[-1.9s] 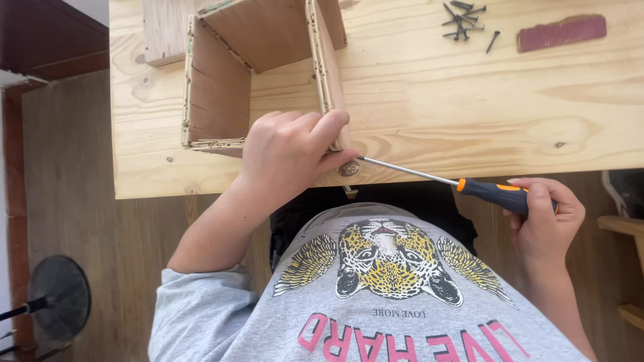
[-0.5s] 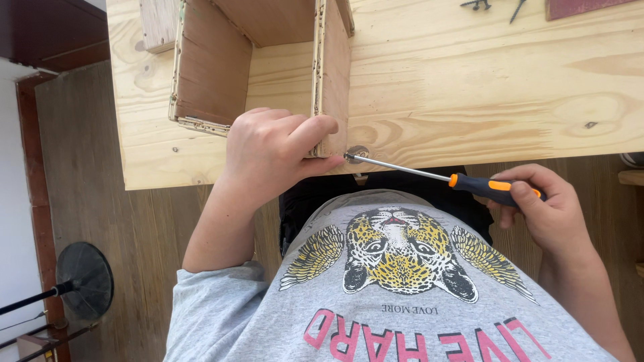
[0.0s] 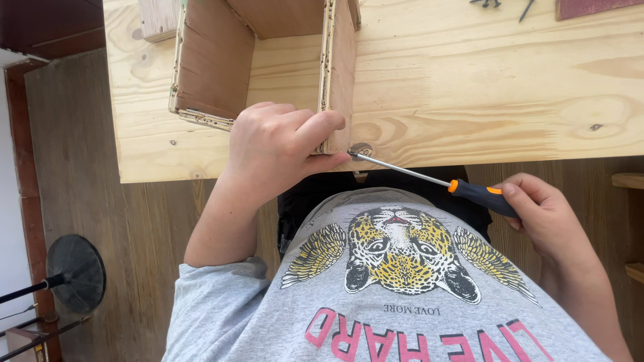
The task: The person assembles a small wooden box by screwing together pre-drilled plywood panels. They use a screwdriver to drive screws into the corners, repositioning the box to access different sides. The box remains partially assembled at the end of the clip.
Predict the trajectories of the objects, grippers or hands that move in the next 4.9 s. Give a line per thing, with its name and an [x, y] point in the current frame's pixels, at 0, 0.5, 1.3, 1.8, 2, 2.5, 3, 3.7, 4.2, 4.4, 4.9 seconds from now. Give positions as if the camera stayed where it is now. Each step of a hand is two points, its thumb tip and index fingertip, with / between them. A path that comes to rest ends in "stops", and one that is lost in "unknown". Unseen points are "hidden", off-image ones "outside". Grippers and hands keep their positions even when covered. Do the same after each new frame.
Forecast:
black and orange screwdriver: [463, 189] [468, 177] [474, 176] [477, 172] [476, 173] [478, 176] [480, 171] [484, 174] [455, 70] [415, 82] [415, 82]
three-sided plywood box frame: [248, 56] [248, 57] [245, 58] [244, 58] [243, 60] [244, 59] [243, 60] [243, 61] [237, 58] stops
left hand: [356, 152]/[326, 129] [356, 151]/[327, 128] [355, 152]/[324, 129] [355, 152]/[324, 130] [353, 152]/[324, 129] [354, 151]/[323, 130] [354, 153]/[323, 130] [353, 150]/[322, 129] [349, 156]/[317, 139] [342, 159]/[319, 138] [337, 158]/[320, 136]
right hand: [506, 186]/[499, 201] [548, 167]/[513, 174] [540, 198]/[540, 157] [557, 196]/[548, 155] [548, 198]/[545, 154] [568, 176]/[525, 170] [561, 185]/[540, 164] [558, 195]/[540, 168] [439, 138]/[458, 94] [377, 154]/[380, 134] [359, 153]/[367, 148]

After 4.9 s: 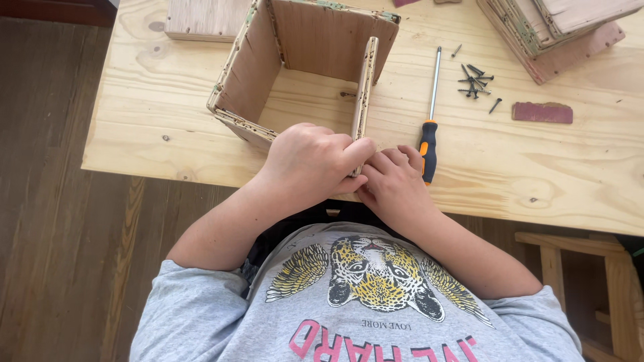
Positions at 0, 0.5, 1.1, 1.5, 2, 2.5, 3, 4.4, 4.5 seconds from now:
black and orange screwdriver: [430, 129] [430, 129] [430, 129] [430, 129] [430, 129] [430, 129] [430, 129] [455, 132] [471, 146]
three-sided plywood box frame: [284, 76] [280, 77] [272, 80] [272, 80] [272, 80] [272, 80] [272, 80] [334, 127] [337, 109]
square plywood panel: [363, 105] [365, 102] [375, 104] outside outside outside stops
left hand: [356, 179]/[352, 156] [355, 177]/[350, 156] [358, 183]/[338, 129] outside [233, 7]/[236, 1] [127, 100]/[103, 78] [251, 229]/[240, 235] [338, 171]/[290, 157] [357, 155]/[316, 148]
right hand: [360, 182]/[368, 179] [384, 183]/[389, 172] [510, 129]/[530, 116] [492, 236]/[537, 241] [378, 212]/[405, 192] [382, 209]/[399, 195] [381, 229]/[384, 207] [455, 180]/[465, 153] [501, 190]/[508, 171]

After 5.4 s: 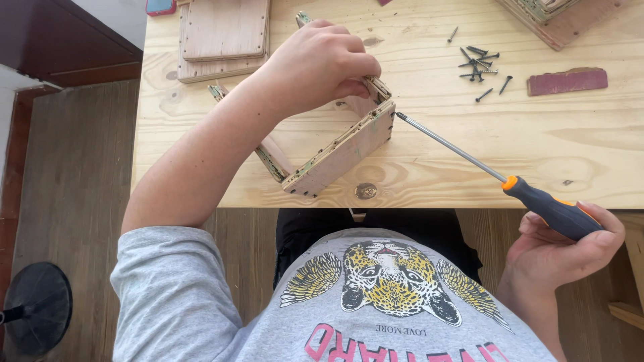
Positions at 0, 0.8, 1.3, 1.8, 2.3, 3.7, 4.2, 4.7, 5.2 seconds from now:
black and orange screwdriver: [519, 188] [524, 184] [552, 143] [559, 127] [547, 122] [537, 126] [449, 125] [444, 134] [444, 134]
three-sided plywood box frame: [322, 136] [321, 136] [334, 143] [338, 148] [336, 146] [334, 142] stops
black screw: [392, 114] [391, 112] [400, 100] [401, 103] [397, 100] [392, 100] [393, 99] [394, 100] hidden
left hand: [369, 95]/[367, 76] [366, 92]/[363, 76] [353, 91]/[343, 83] [355, 96]/[345, 85] [364, 98]/[344, 85] [372, 98]/[342, 83] [367, 96]/[349, 84] stops
right hand: [611, 236]/[582, 212] [626, 234]/[599, 201] [637, 154]/[614, 149] [638, 137]/[612, 125] [636, 128]/[604, 100] [623, 131]/[590, 120] [462, 167]/[471, 139] [399, 99]/[398, 103] [455, 78]/[478, 53]

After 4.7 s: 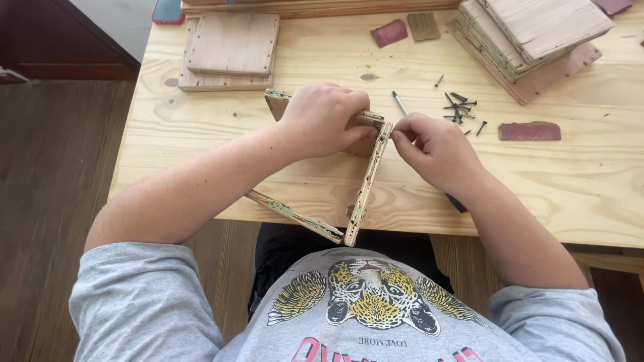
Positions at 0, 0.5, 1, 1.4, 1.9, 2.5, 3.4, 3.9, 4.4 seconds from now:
black and orange screwdriver: [443, 176] [443, 176] [499, 179] [500, 188] [498, 185] [491, 177] [498, 170] [498, 168] [491, 167]
left hand: [369, 131]/[357, 113] [369, 130]/[354, 113] [371, 126]/[349, 112] [368, 126]/[350, 111] [368, 126]/[350, 110] [364, 123]/[349, 109] [365, 123]/[349, 108] [366, 124]/[349, 109] [352, 129]/[348, 105]
right hand: [398, 134]/[396, 138] [444, 122]/[463, 104] [551, 210]/[542, 199] [560, 214]/[537, 207] [564, 206]/[534, 203] [531, 197]/[535, 186] [559, 179]/[535, 174] [553, 188]/[545, 165] [548, 186]/[545, 161]

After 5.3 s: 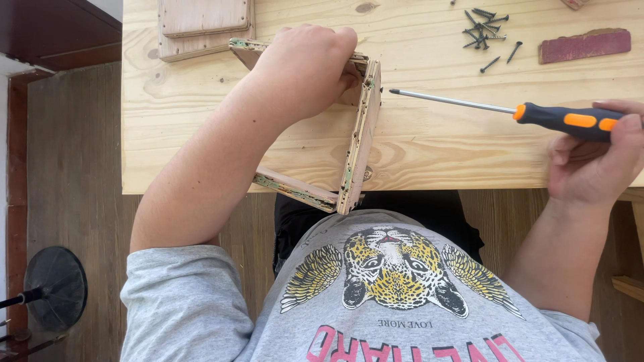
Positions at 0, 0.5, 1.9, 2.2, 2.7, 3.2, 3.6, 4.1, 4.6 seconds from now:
black and orange screwdriver: [528, 114] [511, 119] [510, 109] [514, 105] [484, 117] [501, 121] [507, 119] [518, 118] [516, 112]
black screw: [381, 89] [387, 104] [385, 103] [386, 103] [385, 101] [381, 105] [385, 106] [395, 101] [393, 102]
right hand: [632, 118]/[601, 108] [601, 119]/[585, 116] [598, 102]/[576, 92] [598, 113]/[582, 93] [581, 98]/[557, 112] [628, 108]/[582, 122] [565, 108]/[579, 109] [575, 102]/[586, 113] [580, 91]/[590, 104]

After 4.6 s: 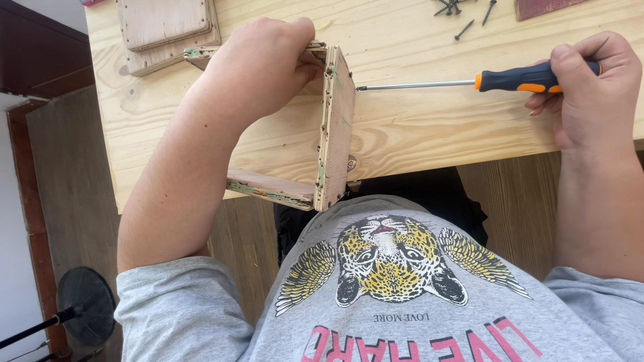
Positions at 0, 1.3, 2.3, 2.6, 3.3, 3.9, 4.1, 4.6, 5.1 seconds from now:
black and orange screwdriver: [488, 81] [491, 72] [490, 78] [462, 63] [431, 72] stops
left hand: [308, 65]/[292, 57] [306, 64]/[294, 56] [303, 65]/[294, 59] [297, 67]/[293, 59] [352, 70]/[321, 63] [340, 70]/[327, 67] [340, 68]/[320, 74] [347, 73]/[327, 71] [346, 71]/[326, 68]
right hand: [557, 48]/[570, 60] [613, 45]/[558, 51] [577, 59]/[573, 51] [496, 103]/[524, 74] [373, 90]/[378, 87] [366, 95]/[374, 91] [365, 94]/[369, 89] [358, 77]/[367, 83] [397, 84]/[411, 27]

